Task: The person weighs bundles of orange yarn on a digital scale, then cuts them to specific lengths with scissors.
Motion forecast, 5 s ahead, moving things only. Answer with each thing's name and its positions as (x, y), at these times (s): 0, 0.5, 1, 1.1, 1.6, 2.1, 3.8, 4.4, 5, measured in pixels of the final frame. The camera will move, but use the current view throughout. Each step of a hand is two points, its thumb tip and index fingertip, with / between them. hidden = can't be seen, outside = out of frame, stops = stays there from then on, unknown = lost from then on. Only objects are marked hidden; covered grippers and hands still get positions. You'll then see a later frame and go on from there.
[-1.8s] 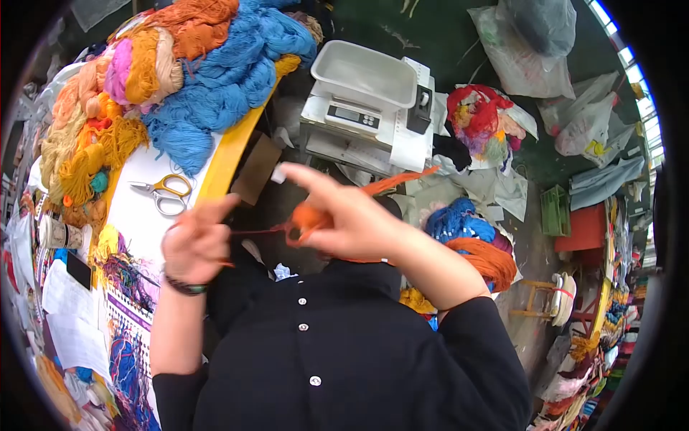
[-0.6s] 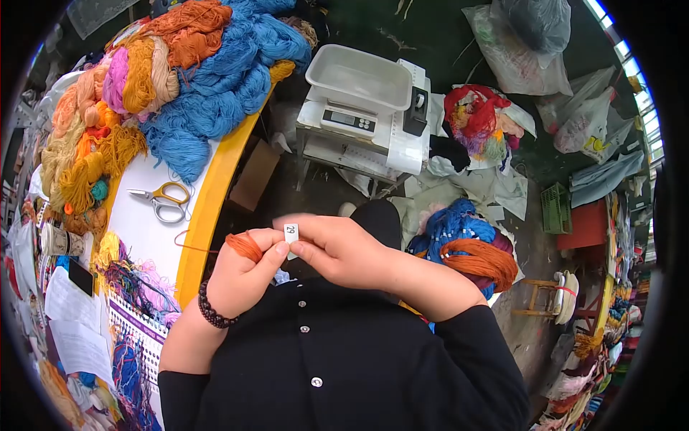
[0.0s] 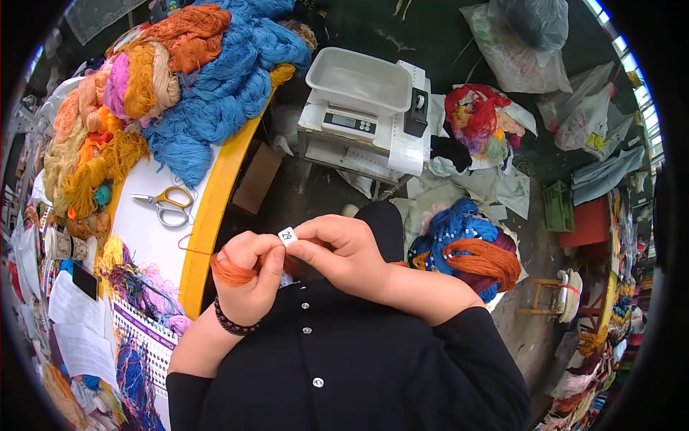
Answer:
small orange yarn bundle: (234, 269) (248, 257) (247, 253) (257, 242) (326, 229) (350, 255) (356, 256) stops
small white number label: (287, 236) (300, 232) (301, 235) (301, 239) (266, 231) (377, 254) stops
thin bunch of orange yarn strands: hidden hidden hidden hidden hidden (443, 251) outside (355, 86) (357, 92)
large rust-orange yarn hank: (187, 32) (187, 32) (187, 32) (187, 32) (187, 32) (187, 32) (187, 32) (179, 21) (127, 3)
left hand: (279, 250)/(278, 247) (295, 250)/(294, 246) (289, 245)/(287, 244) (288, 242)/(290, 251) (270, 238)/(272, 239) (231, 223)/(247, 218) (309, 256)/(312, 252) (201, 32)/(210, 7) unknown
right hand: (295, 249)/(291, 241) (305, 240)/(300, 237) (304, 242)/(300, 235) (305, 242)/(302, 235) (398, 199)/(389, 201) (462, 230)/(465, 227) unknown

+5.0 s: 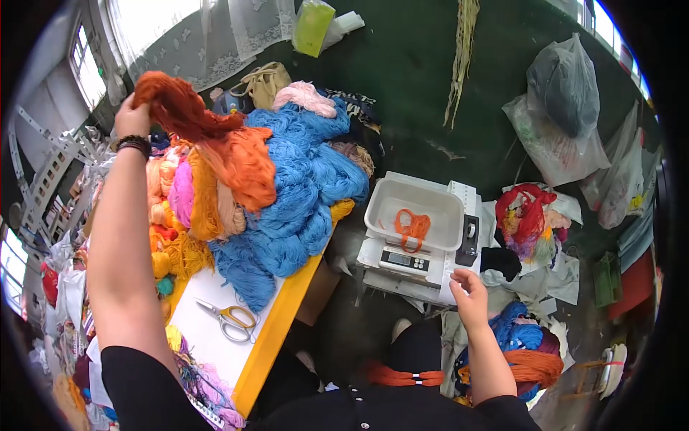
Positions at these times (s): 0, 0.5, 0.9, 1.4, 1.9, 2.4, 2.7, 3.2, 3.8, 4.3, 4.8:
large rust-orange yarn hank: (185, 111) (139, 165) (169, 308) (238, 308) (355, 354) (339, 373) (307, 354) (324, 363) (341, 360) (350, 365) (335, 363)
left hand: (149, 95)/(147, 92) (67, 59)/(74, 53) (54, 262)/(104, 251) (81, 336)/(138, 339) outside (332, 403)/(314, 366) (179, 355)/(184, 323) (204, 349)/(194, 323) (225, 354)/(220, 330) (302, 393)/(308, 390) outside
right hand: (452, 284)/(456, 272) (402, 340)/(399, 332) (366, 408)/(360, 397) (333, 420)/(325, 414) (320, 366)/(307, 337) (318, 381)/(319, 354) (406, 352)/(421, 328) (422, 332)/(443, 304) (441, 325)/(427, 312) (332, 366)/(287, 363) (322, 348)/(306, 334)

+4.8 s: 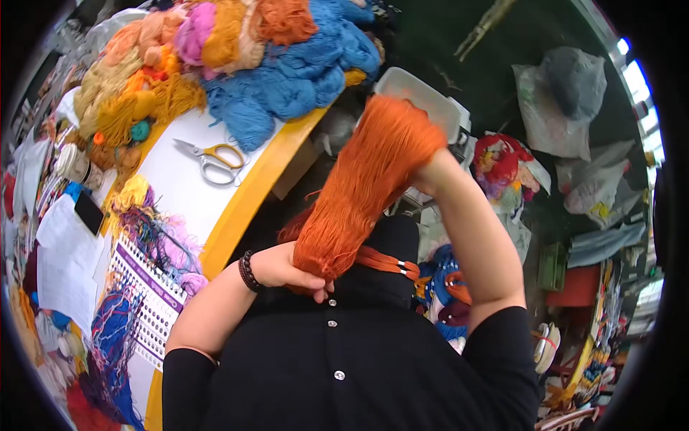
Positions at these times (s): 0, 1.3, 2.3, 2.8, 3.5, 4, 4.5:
large rust-orange yarn hank: (364, 183) (281, 248) (270, 249) (346, 210) (381, 241) (358, 247) (354, 244)
scissors with gold and silver handles: (212, 161) (212, 161) (222, 171) (436, 264) (465, 290) (417, 269) (414, 264)
left hand: (320, 283)/(331, 281) (290, 242)/(297, 248) (272, 240)/(282, 242) (343, 190)/(364, 170) (291, 169)/(313, 147) (259, 207)/(278, 186) (264, 209)/(278, 188)

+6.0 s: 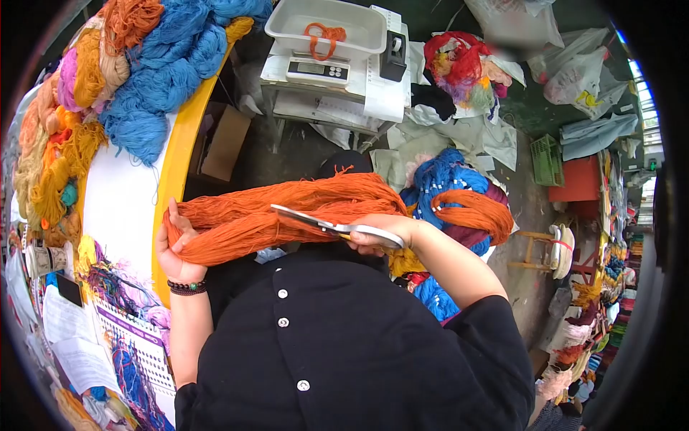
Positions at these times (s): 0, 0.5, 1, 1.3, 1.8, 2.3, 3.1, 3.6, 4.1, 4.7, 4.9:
large rust-orange yarn hank: (282, 215) (288, 215) (302, 213) (300, 211) (299, 213) (212, 203) (241, 189) (233, 209) (240, 204) (228, 219) (220, 224)
scissors with gold and silver handles: (339, 227) (393, 207) (424, 241) (425, 238) (425, 223) (341, 197) (286, 207) (282, 225) (271, 227) (255, 231) (254, 219)
left hand: (162, 227)/(171, 198) (160, 228)/(173, 199) (154, 220)/(174, 192) (153, 222)/(172, 196) (143, 225)/(162, 194) (186, 187)/(220, 178) (214, 208)/(217, 213) (230, 233)/(230, 243) (216, 248)/(222, 254) (202, 248)/(212, 253) (193, 246)/(206, 247)
right hand: (348, 237)/(359, 251) (395, 217)/(389, 234) (424, 241)/(418, 263) (427, 237)/(418, 261) (419, 233)/(418, 246) (330, 228)/(341, 218) (288, 223)/(292, 240) (279, 248)/(292, 253) (270, 249)/(286, 254) (254, 253)/(279, 260) (256, 245)/(278, 251)

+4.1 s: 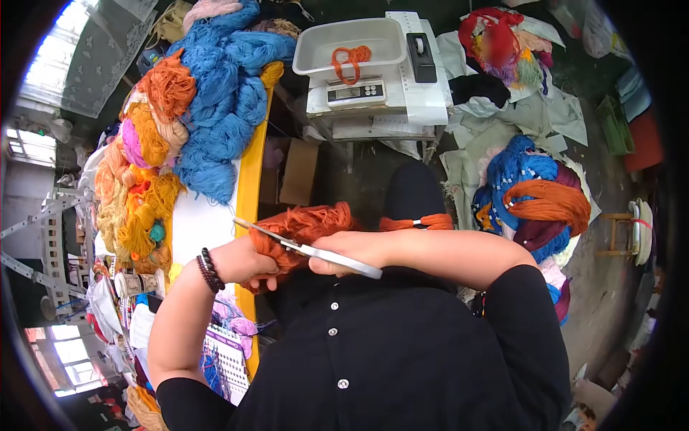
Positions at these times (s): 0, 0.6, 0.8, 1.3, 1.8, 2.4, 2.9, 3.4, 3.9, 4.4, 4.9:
large rust-orange yarn hank: (291, 232) (285, 244) (278, 249) (203, 297) (138, 257) (402, 260) (374, 256) (370, 248) (385, 226) (399, 220) (391, 207)
scissors with gold and silver handles: (307, 250) (296, 254) (296, 244) (226, 218) (221, 219) (221, 219) (223, 220) (197, 222) stops
orange yarn tie strings: hidden hidden hidden hidden hidden hidden hidden hidden (312, 208) (326, 214) (253, 216)
left hand: (273, 268)/(279, 272) (265, 269)/(274, 272) (257, 267)/(269, 268) (167, 300)/(180, 288) (69, 254)/(75, 248) (301, 223)/(295, 204) (276, 214)/(262, 190) (297, 225)/(294, 224) (286, 208)/(288, 212) (324, 216)/(326, 219) (220, 233)/(229, 236)
right hand: (308, 267)/(332, 270) (298, 270)/(326, 275) (300, 265)/(325, 268) (241, 224)/(250, 214) (209, 238)/(218, 265) (479, 301)/(442, 265) (456, 308)/(422, 275) (430, 298)/(402, 277) (479, 231)/(452, 207) (487, 208)/(460, 188) (454, 168)/(425, 148)

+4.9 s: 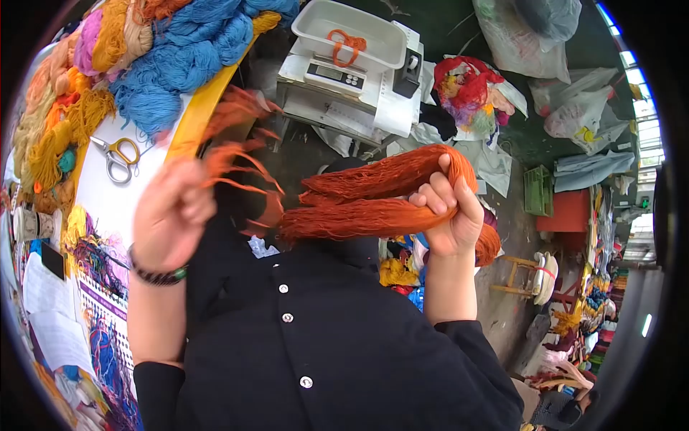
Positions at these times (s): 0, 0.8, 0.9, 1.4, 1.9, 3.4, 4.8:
large rust-orange yarn hank: (388, 194) (317, 159) (303, 165) (269, 184) (208, 154) (214, 219) (224, 212)
left hand: (179, 168)/(190, 176) (199, 339)/(197, 340) (189, 308)/(189, 299) (286, 259)/(296, 251) (157, 195)/(195, 148) (230, 212)/(236, 199) (246, 207)/(250, 193)
right hand: (463, 178)/(442, 153) (323, 135)/(301, 116) (301, 156)/(281, 136) (293, 106)/(249, 151) (347, 88)/(348, 85) (252, 217)/(246, 212) (261, 209)/(248, 209)

